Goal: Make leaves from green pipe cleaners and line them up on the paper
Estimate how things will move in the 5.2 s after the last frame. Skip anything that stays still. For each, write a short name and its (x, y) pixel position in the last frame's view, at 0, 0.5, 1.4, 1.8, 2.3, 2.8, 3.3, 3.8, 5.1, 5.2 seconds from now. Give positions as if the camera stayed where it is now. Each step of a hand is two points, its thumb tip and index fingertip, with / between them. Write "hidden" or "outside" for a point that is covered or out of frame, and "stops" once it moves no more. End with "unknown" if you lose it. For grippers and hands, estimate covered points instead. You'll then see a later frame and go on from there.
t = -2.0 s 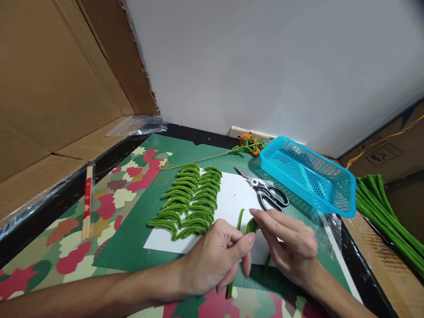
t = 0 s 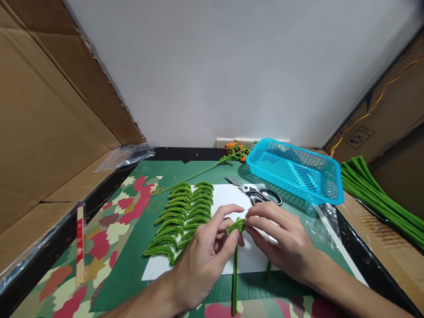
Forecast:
green pipe cleaner curved into a leaf: (237, 226) (237, 228) (238, 229) (242, 229) (247, 233) (238, 240) (241, 241) (238, 246) (241, 238) (241, 237)
left hand: (240, 231)/(243, 210) (242, 231)/(242, 231) (243, 234)/(241, 229) (245, 234)/(241, 231) (247, 238)/(246, 246) (244, 240)/(234, 255) (248, 242)/(242, 255) (246, 248)/(237, 259) (239, 241)/(242, 245) (239, 239)/(243, 244)
right hand: (253, 227)/(245, 228) (251, 228)/(244, 229) (252, 235)/(246, 234) (260, 231)/(249, 234) (251, 236)/(244, 235) (249, 239)/(242, 240) (250, 233)/(252, 246) (249, 239)/(249, 254) (251, 236)/(248, 234) (251, 237)/(248, 235)

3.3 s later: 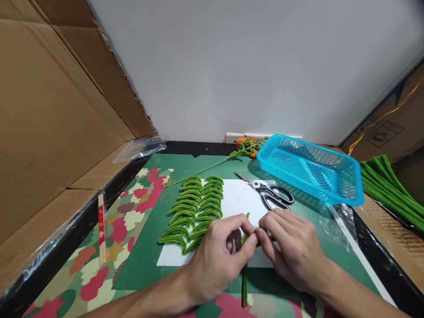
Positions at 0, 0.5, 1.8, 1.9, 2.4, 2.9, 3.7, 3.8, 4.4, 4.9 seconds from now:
green pipe cleaner curved into a leaf: (252, 234) (249, 239) (252, 231) (252, 230) (253, 236) (248, 238) (249, 225) stops
left hand: (258, 236)/(252, 248) (257, 242)/(247, 252) (250, 234)/(253, 238) (249, 233)/(254, 237) (254, 237)/(252, 253) (251, 236)/(248, 254) (246, 225)/(248, 234) (246, 225)/(249, 234) (245, 231)/(258, 225) (246, 226)/(255, 227)
right hand: (261, 227)/(263, 240) (260, 233)/(260, 247) (262, 230)/(259, 228) (262, 231)/(259, 229) (262, 233)/(257, 239) (261, 234)/(253, 238) (262, 230)/(259, 225) (263, 229)/(260, 226) (264, 225)/(257, 229) (262, 225)/(254, 231)

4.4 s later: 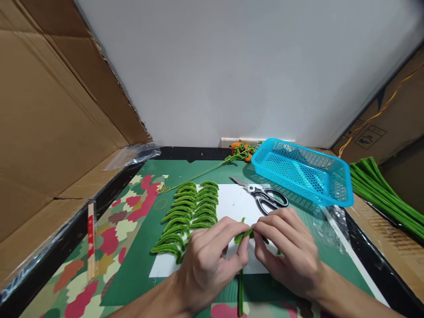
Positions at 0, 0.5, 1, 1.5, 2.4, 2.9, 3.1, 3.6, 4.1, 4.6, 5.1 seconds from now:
green pipe cleaner curved into a leaf: (246, 233) (243, 232) (244, 231) (246, 223) (244, 224) (243, 226) (241, 223) (241, 226) (241, 226) (240, 224) (237, 224)
left hand: (241, 237)/(252, 231) (241, 232)/(250, 233) (241, 232)/(249, 231) (241, 226)/(244, 227) (243, 229)/(245, 228) (242, 232)/(247, 226) (242, 226)/(245, 219) (244, 230)/(245, 227) (245, 227)/(247, 226) (245, 227)/(247, 223) (247, 225)/(244, 222)
right hand: (259, 231)/(252, 235) (257, 231)/(249, 237) (254, 231)/(249, 233) (256, 228)/(248, 226) (256, 237)/(247, 230) (258, 231)/(251, 232) (257, 234)/(250, 236) (259, 231)/(247, 232) (259, 233)/(249, 233) (260, 232)/(247, 234) (259, 231)/(245, 232)

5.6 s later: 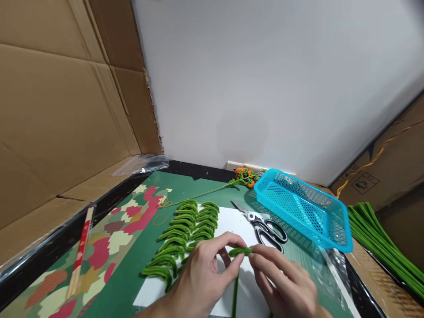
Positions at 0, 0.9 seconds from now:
green pipe cleaner curved into a leaf: (240, 252) (236, 201)
left hand: (242, 255)/(247, 251) (233, 200)/(232, 202)
right hand: (265, 265)/(249, 259) (269, 241)/(259, 240)

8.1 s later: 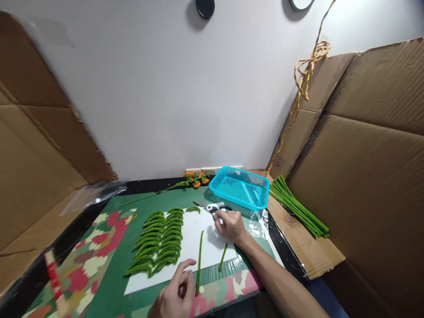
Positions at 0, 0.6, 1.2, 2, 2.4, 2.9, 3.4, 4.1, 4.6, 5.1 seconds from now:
short folded green pipe cleaner: (223, 257) (223, 257) (223, 264) (189, 165) (191, 160) (185, 168) (183, 166) (180, 160) (184, 166) (183, 167)
left hand: (191, 274)/(195, 266) (198, 282)/(200, 285) (187, 278)/(191, 291) (191, 157)/(190, 164) (194, 164)/(196, 167) (195, 166)/(197, 174) (193, 161)/(194, 172) (188, 156)/(192, 161) (191, 165)/(194, 169) (190, 165)/(192, 172)
right hand: (209, 223)/(212, 217) (260, 261)/(256, 259) (229, 255)/(225, 262) (191, 167)/(186, 174) (198, 164)/(193, 159) (200, 163)/(191, 162) (196, 165)/(193, 170) (200, 164)/(193, 158) (198, 165)/(191, 164) (197, 167)/(191, 166)

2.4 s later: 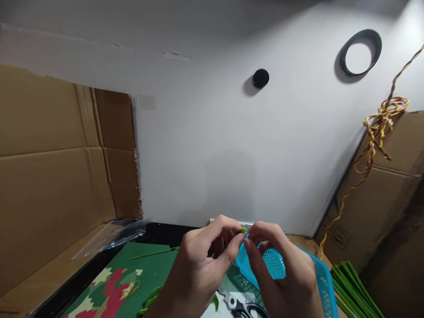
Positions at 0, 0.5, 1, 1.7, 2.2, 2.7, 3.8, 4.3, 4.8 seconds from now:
short folded green pipe cleaner: (241, 231) (231, 243) (230, 241) (227, 228) (230, 238) (228, 239) (237, 238) (238, 235) (237, 228)
left hand: (244, 238)/(244, 240) (244, 241)/(243, 252) (246, 237)/(242, 253) (237, 225)/(240, 231) (238, 236)/(242, 244) (236, 237)/(238, 250) (247, 239)/(254, 243) (249, 236)/(253, 243) (249, 229)/(252, 242)
right hand: (251, 244)/(246, 234) (252, 239)/(241, 237) (247, 241)/(241, 250) (251, 238)/(243, 227) (249, 239)/(239, 237) (247, 243)/(239, 240) (258, 240)/(252, 254) (260, 233)/(253, 242) (263, 227)/(254, 249)

